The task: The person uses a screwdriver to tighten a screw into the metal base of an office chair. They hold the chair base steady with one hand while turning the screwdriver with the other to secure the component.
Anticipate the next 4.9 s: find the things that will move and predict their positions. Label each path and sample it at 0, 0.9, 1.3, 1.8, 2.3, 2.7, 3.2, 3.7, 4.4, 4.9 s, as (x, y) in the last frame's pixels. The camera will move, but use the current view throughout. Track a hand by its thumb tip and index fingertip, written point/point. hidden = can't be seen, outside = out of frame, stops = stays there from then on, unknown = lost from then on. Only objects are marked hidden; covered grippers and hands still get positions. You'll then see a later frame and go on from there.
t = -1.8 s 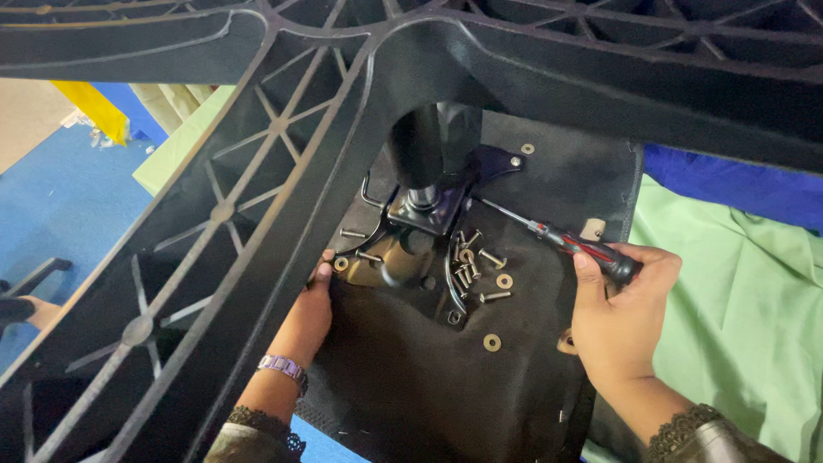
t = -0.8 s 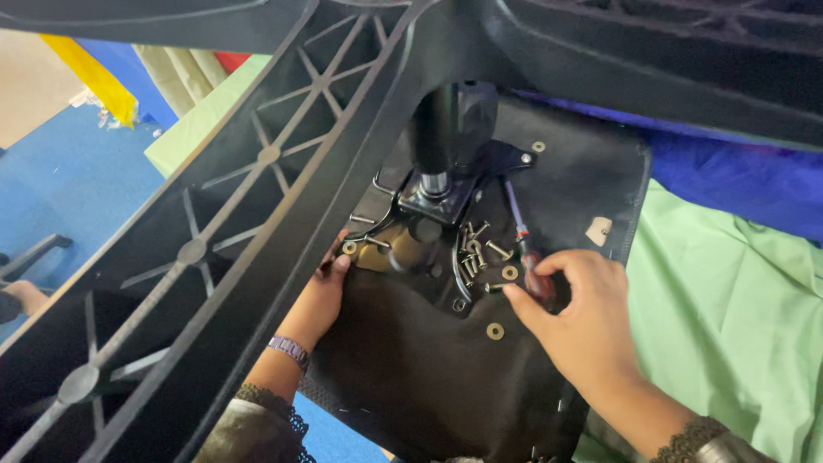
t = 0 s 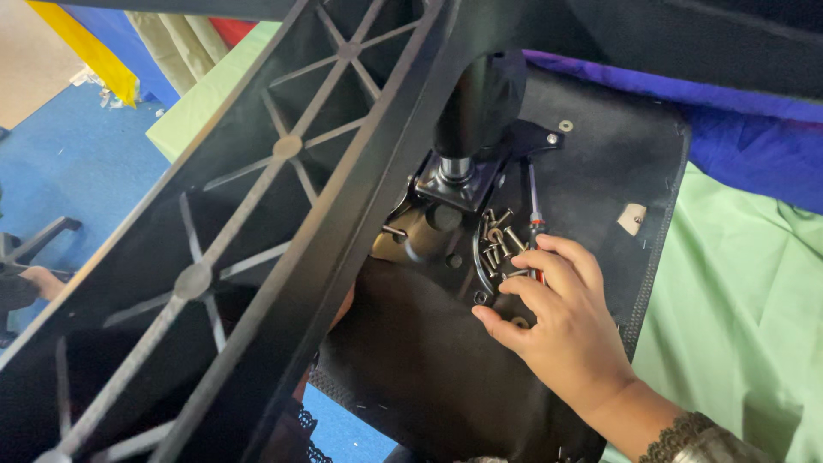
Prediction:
left hand: (352, 265)/(342, 257) (360, 250)/(348, 237) (352, 258)/(334, 245) (364, 253)/(367, 226) (351, 256)/(360, 230) (353, 259)/(355, 231) (359, 246)/(356, 230) (356, 234)/(358, 223) (514, 292)/(514, 268) (375, 293)/(365, 270)
right hand: (484, 315)/(508, 289) (499, 297)/(506, 290) (509, 292)/(511, 285) (504, 309)/(508, 296) (507, 304)/(510, 298) (508, 303)/(511, 297) (513, 301)/(515, 297) (517, 299)/(521, 285) (539, 330)/(528, 276) (532, 312)/(533, 275)

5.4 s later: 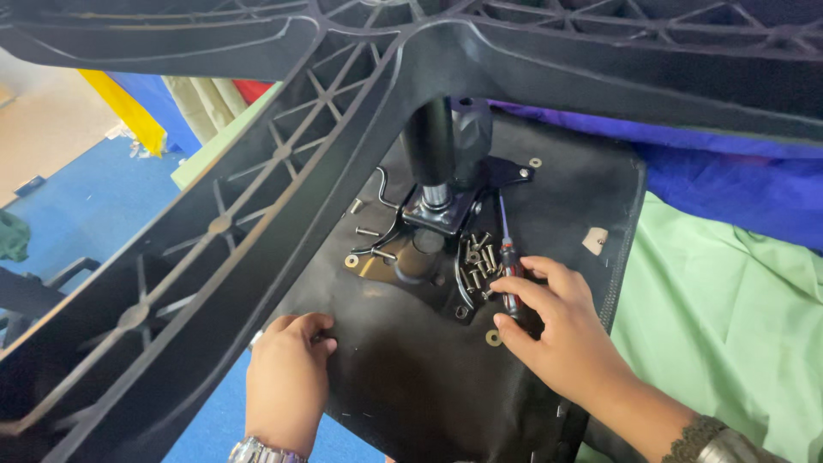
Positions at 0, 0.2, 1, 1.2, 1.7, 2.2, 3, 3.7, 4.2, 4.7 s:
flat metal washer: (319, 340) (319, 340) (319, 340) (319, 340) (319, 340) (319, 340) (459, 315) (459, 309) (464, 310) hidden
silver screw: (489, 293) (489, 293) (489, 293) (489, 293) (489, 293) (489, 293) (489, 293) (489, 293) (480, 281) (462, 302)
left hand: (329, 342)/(325, 327) (329, 345)/(321, 324) (432, 323)/(420, 318) (439, 309)/(428, 305) (457, 310)/(448, 306) (440, 305)/(431, 291) (436, 307)/(432, 290) (456, 320)/(448, 305) stops
right hand: (499, 325)/(500, 289) (499, 327)/(500, 293) (499, 346)/(494, 284) (501, 341)/(495, 287) (503, 336)/(497, 287) (498, 331)/(492, 279) (466, 351)/(461, 316) (493, 307)/(489, 281) (482, 285)/(482, 246) (469, 311)/(464, 298)

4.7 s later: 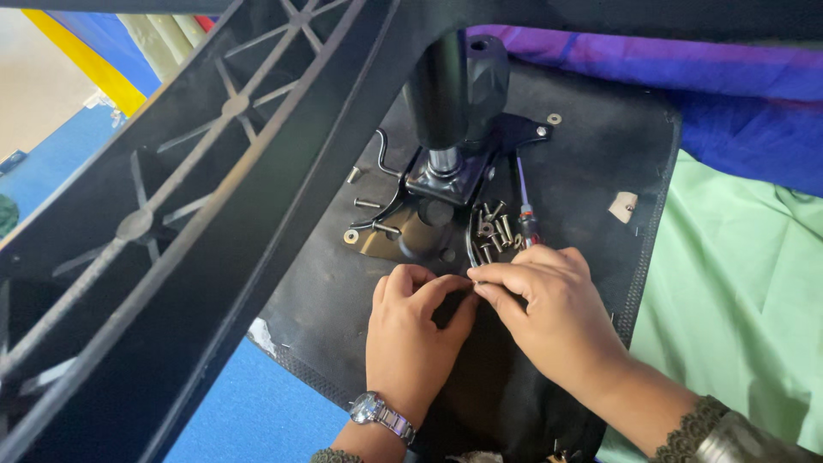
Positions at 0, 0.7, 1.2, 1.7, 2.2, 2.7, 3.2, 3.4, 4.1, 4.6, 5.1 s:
black and red screwdriver: (529, 225) (529, 225) (529, 225) (529, 225) (524, 249) (554, 254) (601, 282) (559, 307) (560, 303) (554, 308) (541, 294)
silver screw: (473, 282) (474, 283) (477, 292) (475, 300) (473, 307) (478, 308) (476, 307) (471, 311) (479, 307) stops
left hand: (470, 304)/(463, 282) (464, 304)/(469, 279) (465, 311)/(468, 289) (472, 317)/(470, 294) (478, 316)/(467, 305) (479, 320)/(469, 307) (484, 315)/(472, 306) (481, 313)/(469, 303) (495, 316)/(469, 307) (491, 310)/(473, 304) (492, 310)/(471, 304)
right hand: (481, 292)/(475, 277) (473, 293)/(489, 290) (469, 305)/(483, 295) (474, 306)/(485, 301) (561, 337)/(514, 324) (564, 272)/(551, 221) (595, 275)/(617, 175) (575, 282)/(581, 206) (563, 281)/(567, 208) (565, 279)/(577, 199) (561, 275)/(569, 193)

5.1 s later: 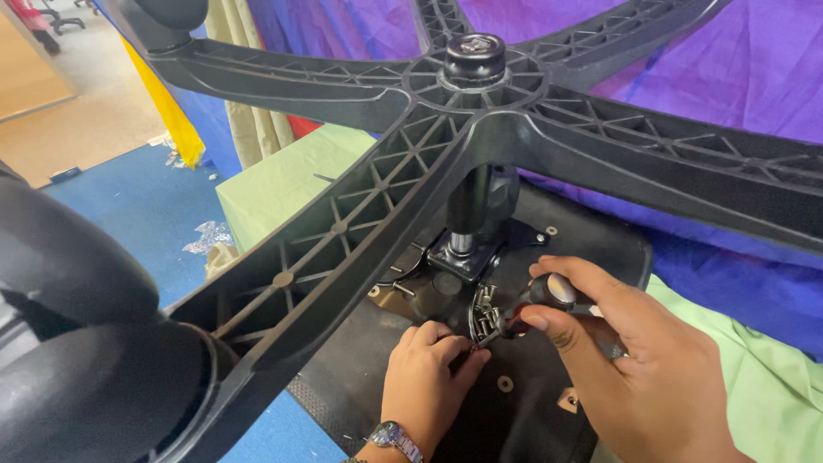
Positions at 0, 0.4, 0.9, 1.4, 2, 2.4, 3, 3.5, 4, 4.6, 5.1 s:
black and red screwdriver: (522, 313) (516, 317) (514, 316) (509, 314) (514, 314) (510, 308) (497, 302) (495, 303) (500, 297) (507, 289) (506, 287)
right hand: (539, 321)/(548, 268) (525, 329)/(535, 275) (523, 328)/(537, 268) (518, 322)/(526, 263) (523, 321)/(535, 263) (517, 309)/(526, 254) (480, 322)/(482, 266) (486, 326)/(477, 261) (491, 311)/(490, 250) (503, 293)/(506, 239) (495, 298)/(482, 228)

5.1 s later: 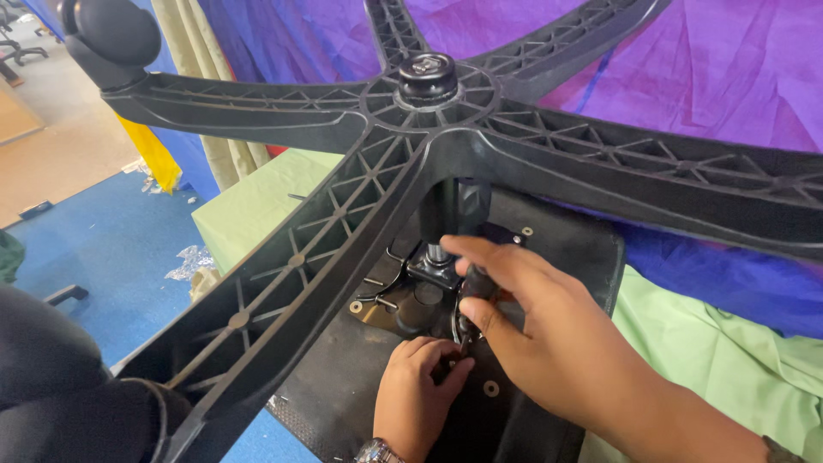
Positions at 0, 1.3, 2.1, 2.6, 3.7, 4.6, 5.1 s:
black and red screwdriver: (475, 295) (465, 304) (462, 308) (482, 294) (470, 302) (463, 303) (469, 299)
right hand: (462, 307)/(446, 240) (452, 329)/(443, 265) (454, 334)/(435, 259) (459, 322)/(483, 261) (442, 321)/(453, 255) (457, 327)/(447, 268) (467, 316)/(463, 262)

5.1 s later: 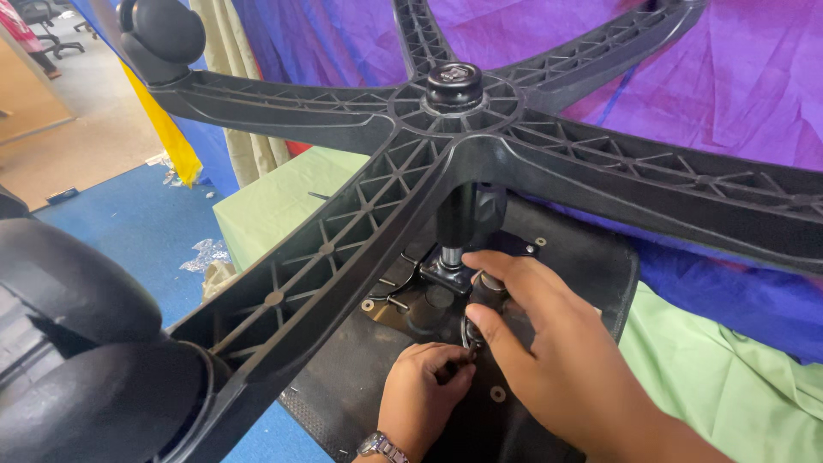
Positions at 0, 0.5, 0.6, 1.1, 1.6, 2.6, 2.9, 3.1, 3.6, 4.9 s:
black and red screwdriver: (484, 300) (478, 304) (483, 304) (474, 304) (469, 306) (486, 293) (494, 284) (488, 283) (501, 282) (471, 289)
right hand: (481, 317)/(479, 264) (472, 320)/(470, 267) (461, 317)/(475, 270) (458, 320)/(464, 264) (457, 316)/(445, 260) (475, 309)/(469, 253) (477, 302)/(479, 246) (473, 306)/(476, 237) (480, 299)/(496, 250) (454, 301)/(455, 262)

